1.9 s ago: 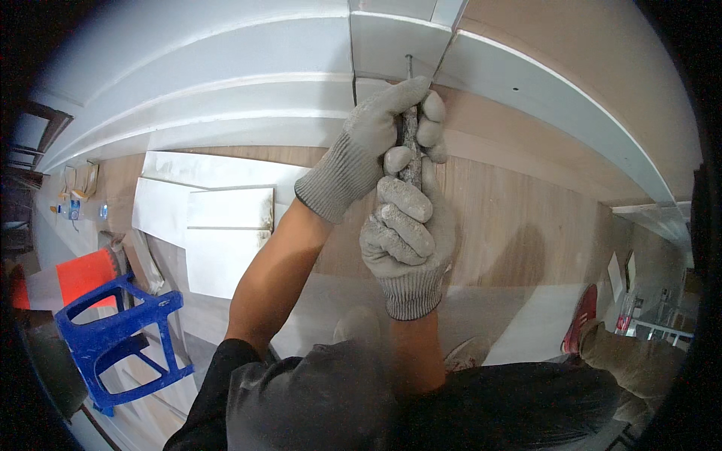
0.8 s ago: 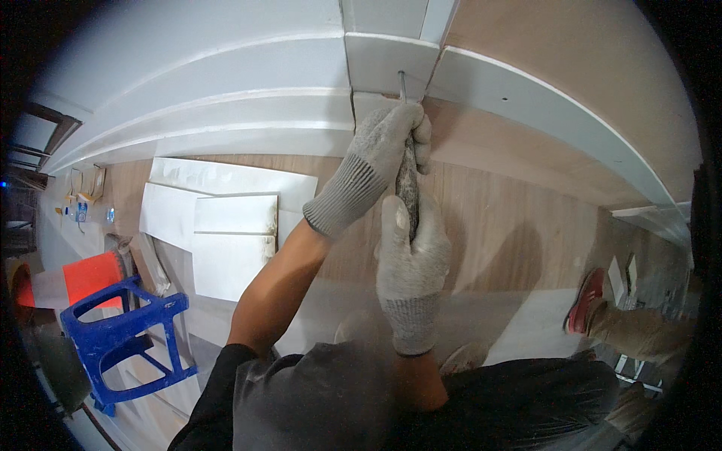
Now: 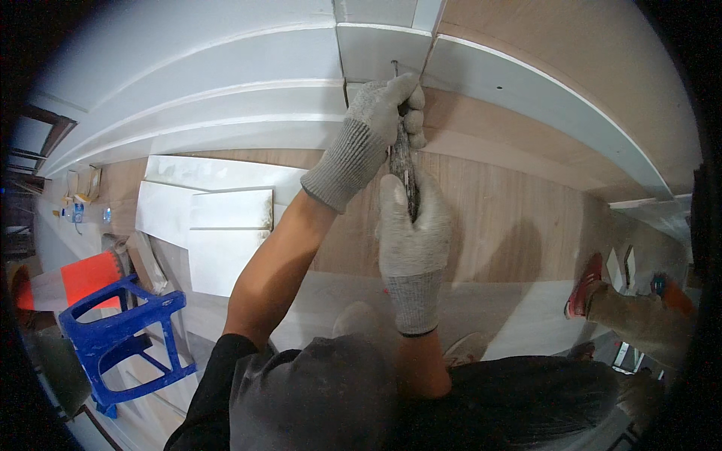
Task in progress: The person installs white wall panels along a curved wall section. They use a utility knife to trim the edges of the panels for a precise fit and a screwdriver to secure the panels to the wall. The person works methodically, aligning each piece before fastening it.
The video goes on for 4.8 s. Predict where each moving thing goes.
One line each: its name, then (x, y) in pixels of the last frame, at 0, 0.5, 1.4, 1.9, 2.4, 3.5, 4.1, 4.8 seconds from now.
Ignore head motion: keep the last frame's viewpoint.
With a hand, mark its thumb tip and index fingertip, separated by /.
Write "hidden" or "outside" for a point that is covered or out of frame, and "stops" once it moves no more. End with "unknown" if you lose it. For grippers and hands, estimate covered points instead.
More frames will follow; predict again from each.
screwdriver with worn gray handle: (402, 144) (407, 140) (400, 139) (394, 142) (380, 158) (382, 145) (390, 148) (385, 151)
left hand: (410, 84)/(427, 104) (421, 89)/(431, 108) (422, 82)/(428, 117) (412, 96)/(412, 119) (393, 118)/(384, 148) (386, 111)/(392, 164) (400, 110)/(384, 149) (408, 130)/(381, 154)
right hand: (398, 179)/(388, 181) (434, 170)/(400, 162) (426, 168)/(401, 165) (390, 176)/(398, 168) (390, 179)/(368, 168) (387, 168)/(372, 154) (418, 159)/(396, 172) (404, 174)/(369, 185)

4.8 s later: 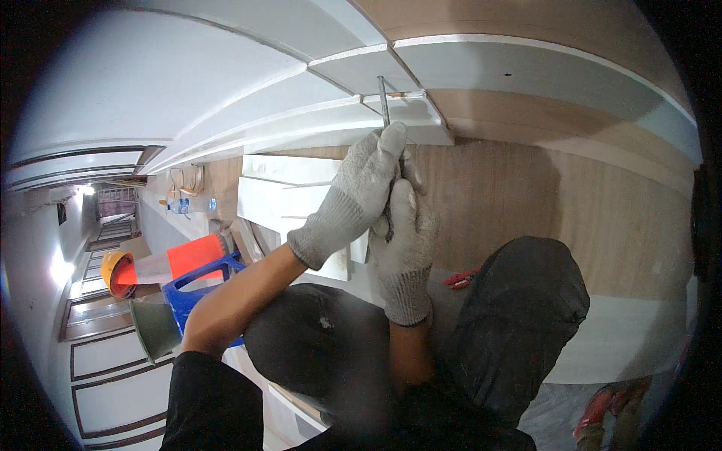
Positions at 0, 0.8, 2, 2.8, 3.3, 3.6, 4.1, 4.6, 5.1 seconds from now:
screwdriver with worn gray handle: (393, 163) (392, 152) (383, 166) (468, 46) (468, 45) (468, 43) (451, 26) (456, 24) (374, 30)
left hand: (402, 144)/(401, 161) (400, 117)/(401, 140) (377, 122)/(381, 145) (408, 75)/(308, 60) (417, 67)/(305, 57) (410, 70)/(302, 69) (411, 67)/(297, 70) (427, 72)/(317, 81) (435, 74)/(319, 79)
right hand: (410, 185)/(381, 195) (389, 178)/(394, 161) (404, 192)/(372, 201) (433, 84)/(470, 85) (426, 79)/(471, 80) (431, 78)/(470, 79) (422, 65)/(457, 73) (427, 63)/(458, 68) (398, 60)/(398, 30)

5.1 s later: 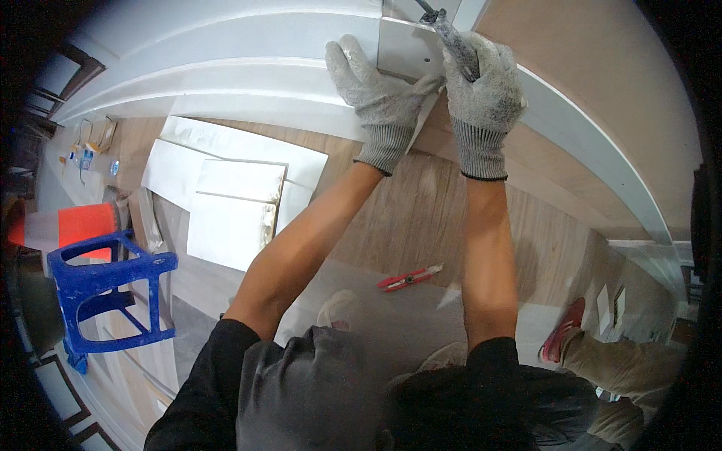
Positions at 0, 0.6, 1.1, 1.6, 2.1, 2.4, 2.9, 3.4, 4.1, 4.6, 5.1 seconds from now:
screwdriver with worn gray handle: (443, 27) (446, 30) (460, 26) (552, 58) (526, 89) (521, 125) (480, 154) (459, 153) (450, 159) stops
black rectangular block: (264, 325) (264, 325) (264, 325) (264, 325) (264, 325) (264, 325) (264, 325) (239, 335) (242, 330) stops
left hand: (444, 83)/(344, 41) (436, 79)/(344, 40) (438, 80)/(344, 39) (442, 82)/(376, 28) (435, 77)/(373, 25) (436, 74)/(376, 24) (281, 218)/(278, 202) (226, 332)/(225, 327) (243, 331)/(240, 331) stops
right hand: (444, 57)/(465, 38) (440, 50)/(462, 38) (452, 48)/(474, 38) (504, 78)/(518, 74) (481, 105)/(494, 96) (487, 137)/(497, 129) (472, 169)/(469, 164) (450, 170)/(446, 166) (442, 179)/(441, 170) (444, 180)/(442, 176) (444, 181)/(443, 176)

